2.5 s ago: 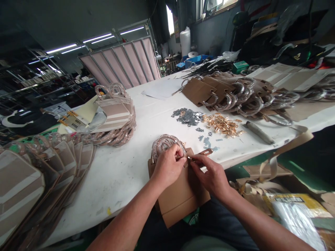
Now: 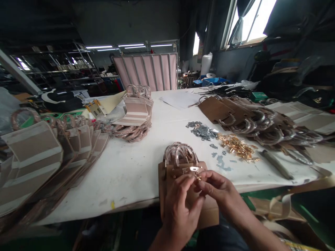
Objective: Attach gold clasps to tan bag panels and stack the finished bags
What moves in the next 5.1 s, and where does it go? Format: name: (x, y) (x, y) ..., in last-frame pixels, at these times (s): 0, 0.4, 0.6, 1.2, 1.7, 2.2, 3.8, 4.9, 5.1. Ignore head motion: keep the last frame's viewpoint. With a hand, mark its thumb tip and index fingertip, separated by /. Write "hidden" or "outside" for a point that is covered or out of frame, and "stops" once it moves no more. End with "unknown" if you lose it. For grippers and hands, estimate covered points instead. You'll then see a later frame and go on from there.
small gold clasp fitting: (197, 178) (194, 195) (193, 202) (192, 206) (194, 209) (197, 209) (199, 174) (190, 174) (190, 174)
left hand: (196, 194)/(194, 180) (190, 201)/(194, 188) (192, 206)/(189, 184) (195, 210)/(193, 207) (195, 213)/(194, 209) (196, 215)/(195, 208) (170, 173)/(182, 172) (169, 171)/(181, 169) (169, 172)/(180, 169)
right hand: (202, 180)/(199, 178) (197, 202)/(195, 197) (197, 204)/(196, 205) (196, 211)/(199, 214) (199, 206)/(197, 207) (201, 205)/(197, 206) (201, 177)/(196, 172) (193, 176)/(187, 174) (193, 175)/(187, 174)

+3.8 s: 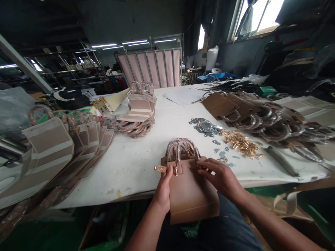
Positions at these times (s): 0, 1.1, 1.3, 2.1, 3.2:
tan bag panel with handle: (192, 188) (187, 188) (187, 187) (186, 185) (183, 184)
small gold clasp fitting: (198, 167) (190, 167) stops
right hand: (201, 170)/(196, 165) (193, 169)/(188, 167) (193, 168)/(187, 167) (194, 167)/(190, 167) (189, 169)/(191, 171)

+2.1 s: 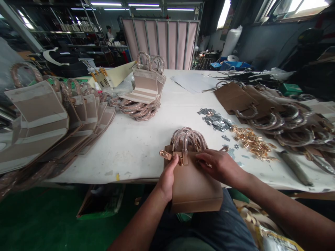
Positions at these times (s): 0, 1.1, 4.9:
tan bag panel with handle: (194, 181) (193, 180) (170, 99)
right hand: (202, 161)/(197, 161) (197, 163)/(198, 165) (221, 123)/(219, 122)

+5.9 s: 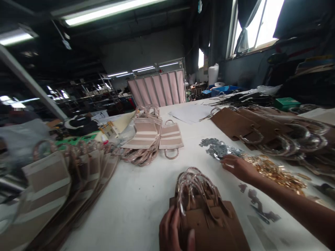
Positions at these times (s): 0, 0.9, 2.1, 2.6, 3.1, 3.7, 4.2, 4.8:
tan bag panel with handle: (207, 230) outside stops
gold twist-lock clasp: (222, 161) (200, 233) (199, 239) (200, 242) (203, 241) (209, 248) (207, 235) (214, 238)
left hand: (184, 228)/(177, 212) (206, 248)/(199, 228) (200, 246)/(201, 234) (202, 246)/(201, 240) (204, 246)/(202, 236) outside/(211, 241) (206, 247)/(202, 226) (191, 242)/(179, 215)
right hand: (224, 163)/(221, 162) (203, 242)/(206, 235) (205, 241)/(205, 246) (206, 246)/(208, 250) (212, 249)/(209, 250) (213, 241)/(214, 250) (213, 240)/(206, 229) (219, 244)/(215, 236)

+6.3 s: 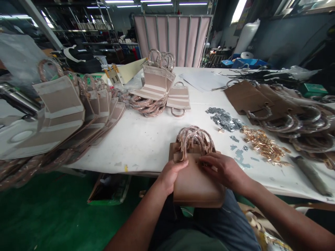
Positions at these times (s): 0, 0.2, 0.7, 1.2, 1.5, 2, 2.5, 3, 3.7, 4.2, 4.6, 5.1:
tan bag panel with handle: (197, 180) (197, 181) (195, 181) (194, 181) (193, 180) (193, 179) (194, 179) (194, 179) (195, 179) (195, 180) (196, 181) (206, 173)
gold twist-lock clasp: (203, 163) (205, 162) (201, 162) (199, 162) (197, 161) (198, 161) (197, 162) (196, 162) (195, 161) (194, 162) (192, 158) (201, 154)
left hand: (190, 161)/(191, 160) (190, 161)/(192, 159) (189, 161)/(192, 160) (189, 162)/(191, 160) (188, 161)/(192, 160) (188, 161)/(191, 160) (189, 161)/(191, 160) (190, 161)/(193, 160) (191, 161)/(191, 161) (190, 161)/(192, 160) (192, 161)/(192, 155) (194, 150)/(190, 144)
right hand: (206, 165)/(199, 162) (206, 164)/(200, 156) (201, 164)/(196, 155) (200, 164)/(195, 159) (200, 163)/(196, 160) (200, 164)/(197, 163) (200, 164)/(198, 166) (198, 165)/(198, 166) (198, 163)/(199, 166) (197, 164)/(200, 168) (198, 165)/(195, 166) (246, 148)/(242, 146)

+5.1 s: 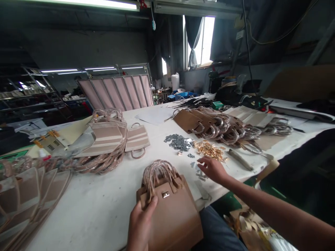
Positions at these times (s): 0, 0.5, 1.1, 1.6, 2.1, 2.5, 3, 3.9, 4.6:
tan bag panel with handle: (172, 216) (173, 218) (171, 225) (165, 236) (162, 239) (161, 241) (158, 242) (159, 248) (161, 246)
gold twist-lock clasp: (165, 195) (165, 197) (163, 202) hidden hidden hidden hidden hidden hidden
gold slotted clasp plate: hidden hidden (179, 183) (129, 229) (123, 247) (124, 250) outside outside outside
small gold clasp fitting: hidden hidden (181, 185) (154, 213) (154, 209) (146, 220) (146, 218) (144, 223) (143, 221)
left hand: (156, 195)/(154, 189) (152, 199)/(149, 198) (153, 201)/(147, 217) (139, 212)/(137, 208) (134, 223)/(141, 219) (132, 228)/(140, 220) (132, 228)/(140, 220) (135, 232)/(141, 224) (138, 226)/(141, 221)
right hand: (200, 165)/(198, 164) (207, 155)/(207, 158) (183, 179)/(182, 184) (157, 216)/(161, 211) (154, 220)/(152, 215) (149, 225)/(146, 217) (148, 223)/(146, 220) (146, 227)/(145, 226) (146, 223)/(145, 223)

